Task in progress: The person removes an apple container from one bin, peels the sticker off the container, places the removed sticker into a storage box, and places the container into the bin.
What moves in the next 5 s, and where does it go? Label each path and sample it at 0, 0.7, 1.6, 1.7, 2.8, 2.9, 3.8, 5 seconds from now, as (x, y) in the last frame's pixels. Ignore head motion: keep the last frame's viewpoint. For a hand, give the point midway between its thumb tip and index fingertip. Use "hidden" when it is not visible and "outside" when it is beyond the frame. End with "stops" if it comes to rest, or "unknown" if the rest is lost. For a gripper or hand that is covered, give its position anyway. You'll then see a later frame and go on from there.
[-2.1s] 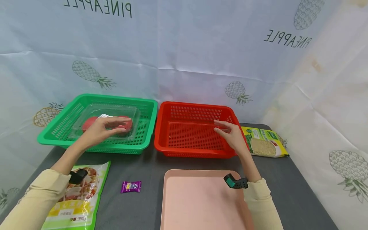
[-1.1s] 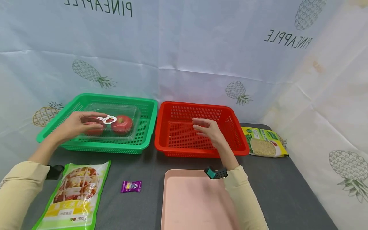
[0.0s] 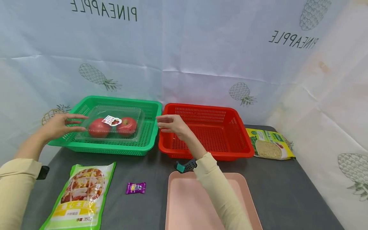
clear plastic container of apples: (112, 125) (112, 125) (113, 124) (112, 123) (113, 115) (113, 115) (133, 129) (156, 162)
white fruit label sticker: (112, 121) (112, 121) (113, 119) (113, 118) (113, 109) (114, 110) (133, 124) (157, 157)
left hand: (83, 125) (87, 127) (87, 131) (87, 132) (83, 126) (83, 128) (97, 148) (118, 187)
right hand: (156, 122) (130, 125) (128, 127) (128, 128) (134, 121) (138, 122) (161, 140) (189, 184)

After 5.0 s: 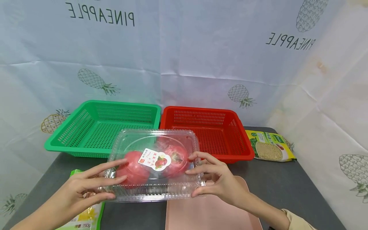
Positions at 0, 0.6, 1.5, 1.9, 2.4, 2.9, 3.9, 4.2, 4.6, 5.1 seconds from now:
clear plastic container of apples: (155, 165) (169, 178) (180, 193) (184, 197) (192, 199) (200, 199) (203, 203) stops
white fruit label sticker: (155, 160) (170, 173) (181, 189) (186, 195) (193, 198) (202, 198) (204, 203) stops
left hand: (117, 191) (134, 205) (150, 219) (156, 227) outside (177, 229) outside stops
right hand: (189, 187) (208, 202) (219, 216) (224, 220) (233, 222) (240, 224) (240, 229) (237, 228) (238, 227) (233, 204)

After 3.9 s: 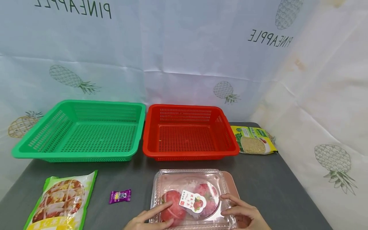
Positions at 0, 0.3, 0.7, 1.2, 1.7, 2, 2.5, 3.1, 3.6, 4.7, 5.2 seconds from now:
right hand: (227, 223) (225, 223) (226, 222) (221, 201) (207, 205) (205, 207) (203, 207) (199, 205) (201, 206) (205, 203) (204, 205)

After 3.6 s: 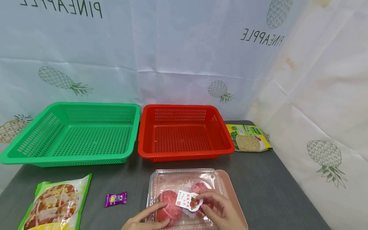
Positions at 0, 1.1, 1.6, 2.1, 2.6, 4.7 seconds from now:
white fruit label sticker: (189, 201) (197, 199) (195, 201) (199, 200) (212, 194) (219, 190)
left hand: outside outside outside (164, 228) outside unknown
right hand: (198, 206) (202, 202) (201, 204) (205, 205) (220, 196) (226, 193)

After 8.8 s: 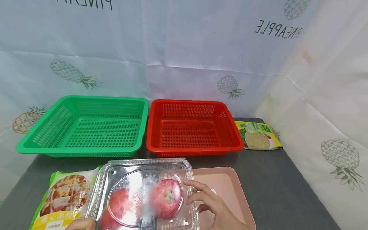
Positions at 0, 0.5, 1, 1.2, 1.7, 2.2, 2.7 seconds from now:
clear plastic container of apples: (143, 199) (151, 198) (159, 195) (161, 192) (176, 183) (184, 164) (186, 147)
right hand: (187, 221) (195, 224) (203, 219) (208, 218) (220, 205) (223, 183) (222, 166)

